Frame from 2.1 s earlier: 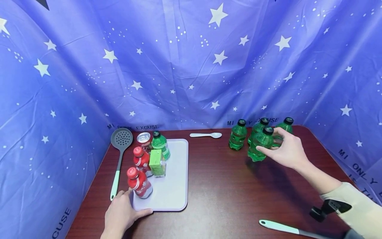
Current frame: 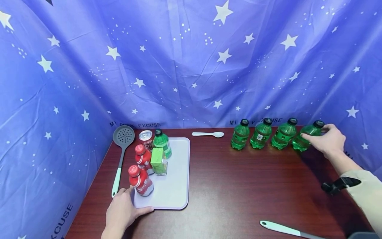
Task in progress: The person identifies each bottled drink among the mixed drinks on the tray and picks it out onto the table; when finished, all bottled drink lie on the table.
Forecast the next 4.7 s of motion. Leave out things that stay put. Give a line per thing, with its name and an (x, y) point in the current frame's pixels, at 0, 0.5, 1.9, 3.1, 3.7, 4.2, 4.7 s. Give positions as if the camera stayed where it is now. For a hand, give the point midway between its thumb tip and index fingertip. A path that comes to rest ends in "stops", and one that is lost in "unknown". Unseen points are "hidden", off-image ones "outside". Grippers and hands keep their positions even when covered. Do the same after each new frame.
right hand: (320, 131) (324, 128) (326, 118) (254, 92) (216, 100) (189, 111) (172, 123)

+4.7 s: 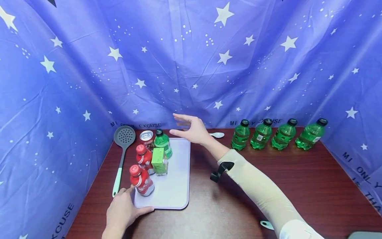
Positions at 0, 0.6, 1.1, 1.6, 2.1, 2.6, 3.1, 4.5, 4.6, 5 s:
green soda bottle: (163, 143) (163, 143) (163, 143) (163, 143) (175, 139) (194, 136) (215, 141) (243, 151) stops
right hand: (173, 123) (165, 131) (162, 138) (162, 138) (173, 132) (193, 131) (218, 135) (252, 145) stops

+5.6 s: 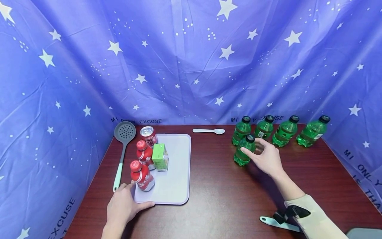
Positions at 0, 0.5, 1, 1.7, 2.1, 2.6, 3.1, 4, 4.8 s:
right hand: (252, 145) (252, 144) (249, 136) (224, 119) (198, 119) (165, 132) (150, 139) (139, 150) (137, 145)

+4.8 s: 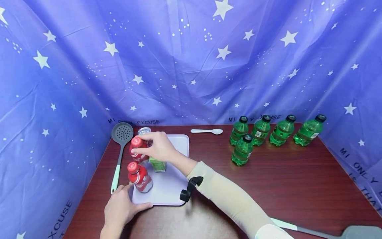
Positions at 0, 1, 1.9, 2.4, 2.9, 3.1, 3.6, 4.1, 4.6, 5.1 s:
red and white drink bottle: (140, 151) (173, 136) (210, 142) (237, 152) (265, 156) (272, 157) (277, 153) (271, 149) stops
right hand: (134, 146) (167, 123) (208, 129) (240, 137) (273, 141) (282, 142) (289, 141) (284, 140) (281, 139) (281, 140)

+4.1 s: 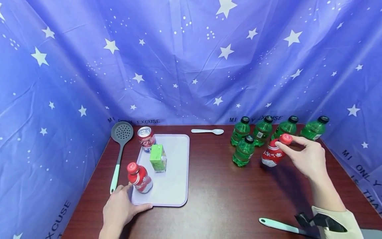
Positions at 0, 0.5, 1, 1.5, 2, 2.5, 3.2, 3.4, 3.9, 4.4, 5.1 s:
right hand: (287, 141) (284, 140) (283, 141) (282, 141) (281, 140) (279, 126) (245, 112) (229, 114) (195, 120) (165, 132) (144, 153)

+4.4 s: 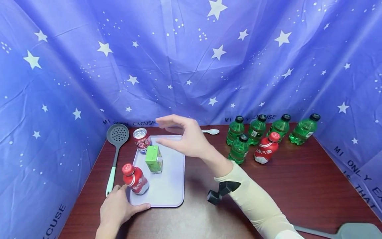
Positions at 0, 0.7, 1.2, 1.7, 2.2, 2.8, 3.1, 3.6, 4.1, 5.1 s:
red and white drink bottle: (136, 179) (136, 179) (136, 179) (136, 179) (135, 179) (135, 179) (135, 174) (160, 167) (203, 162) (274, 156)
right hand: (159, 132) (139, 154) (130, 165) (128, 172) (128, 175) (129, 179) (129, 174) (155, 165) (200, 161) (278, 152)

